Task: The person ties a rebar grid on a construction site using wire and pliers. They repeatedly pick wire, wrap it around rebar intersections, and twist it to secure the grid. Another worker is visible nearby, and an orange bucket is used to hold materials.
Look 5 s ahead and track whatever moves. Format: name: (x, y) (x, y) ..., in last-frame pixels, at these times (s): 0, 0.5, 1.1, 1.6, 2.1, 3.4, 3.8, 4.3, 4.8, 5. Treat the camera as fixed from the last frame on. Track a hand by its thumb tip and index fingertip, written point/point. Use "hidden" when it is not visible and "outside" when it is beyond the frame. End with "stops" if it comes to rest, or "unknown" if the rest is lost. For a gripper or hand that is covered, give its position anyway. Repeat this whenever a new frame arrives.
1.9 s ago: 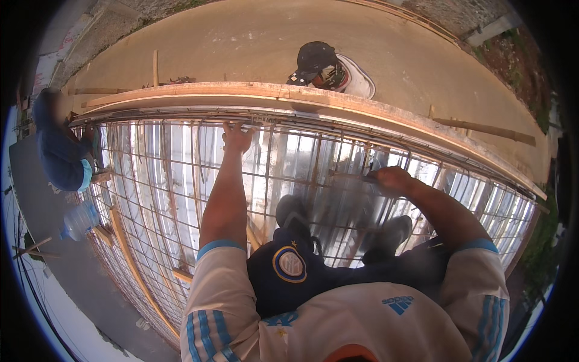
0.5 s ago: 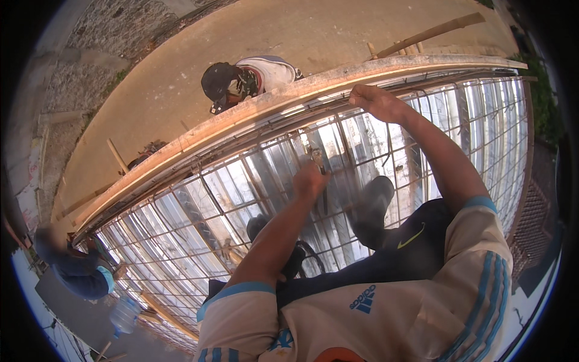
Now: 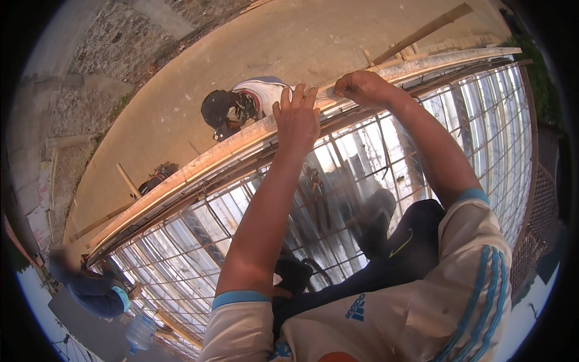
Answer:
thin tie wire: (329, 94) (335, 97) (331, 103) (336, 100) (339, 110) (337, 117) (342, 127) (345, 123) (338, 135) (335, 135)
left hand: (318, 110)/(314, 96) (327, 104)/(326, 107) (333, 107)/(336, 111) (334, 110)/(340, 111) (334, 108)/(335, 114) (342, 125)/(343, 128) (351, 144)/(353, 145) (348, 147)/(352, 149) (349, 151)/(354, 152) (352, 161)/(354, 160)
right hand: (344, 93)/(340, 93) (344, 87)/(347, 86) (339, 98)/(339, 96) (334, 90)/(335, 85) (341, 119)/(345, 107) (338, 114)/(328, 113) (329, 113)/(340, 112) (344, 99)/(349, 101) (328, 112)/(333, 121) (342, 116)/(341, 126)

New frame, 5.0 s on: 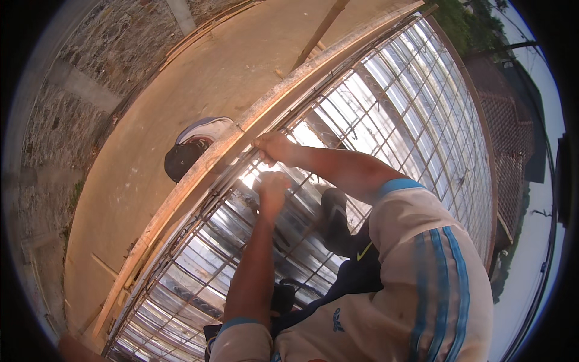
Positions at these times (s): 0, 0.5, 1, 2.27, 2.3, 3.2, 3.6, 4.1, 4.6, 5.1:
thin tie wire: (259, 160) (265, 161) (277, 170) (279, 157) (278, 157) (271, 153) (269, 155) (272, 152) stops
left hand: (283, 177)/(286, 176) (263, 171)/(258, 166) (272, 159)/(266, 157) (274, 159)/(267, 159) (273, 160)/(267, 160) (268, 162)/(265, 162) (268, 161)/(266, 152) (271, 160)/(270, 149) (273, 159)/(270, 154) (275, 157)/(271, 154)
right hand: (257, 142)/(260, 151) (290, 163)/(290, 169) (290, 182)/(289, 190) (294, 162)/(291, 163) (293, 160)/(289, 161) (283, 153)/(274, 152) (279, 154)/(272, 152) (283, 151)/(278, 154) (283, 154)/(280, 158) (282, 150)/(283, 150)

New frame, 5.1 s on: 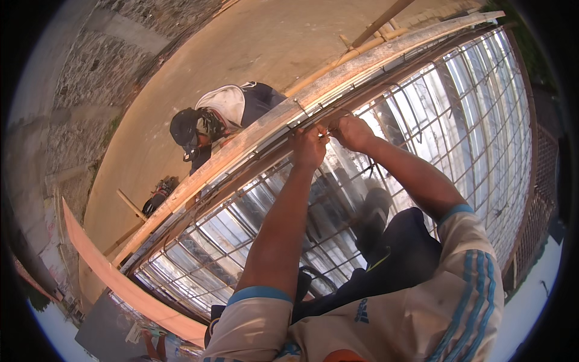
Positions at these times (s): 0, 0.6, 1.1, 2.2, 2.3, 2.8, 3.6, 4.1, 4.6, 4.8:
thin tie wire: (326, 134) (319, 135) (331, 138) (326, 134) (325, 134) (329, 132) (307, 119) (318, 145) (320, 141) (314, 138)
left hand: (326, 138)/(321, 135) (324, 139)/(319, 132) (327, 139)/(322, 139) (325, 139)/(327, 123) (325, 140)/(328, 123) (327, 140)/(324, 132) (312, 132)/(317, 128) (316, 141)/(312, 141) (314, 149)/(309, 154) (305, 140)/(303, 145)
right hand: (335, 133)/(336, 132) (328, 136)/(328, 135) (342, 147)/(343, 148) (337, 136)/(331, 133) (336, 136)/(330, 134) (335, 136)/(332, 135) (318, 123)/(318, 122) (322, 162)/(316, 155) (327, 143)/(326, 141) (320, 139)/(320, 130)

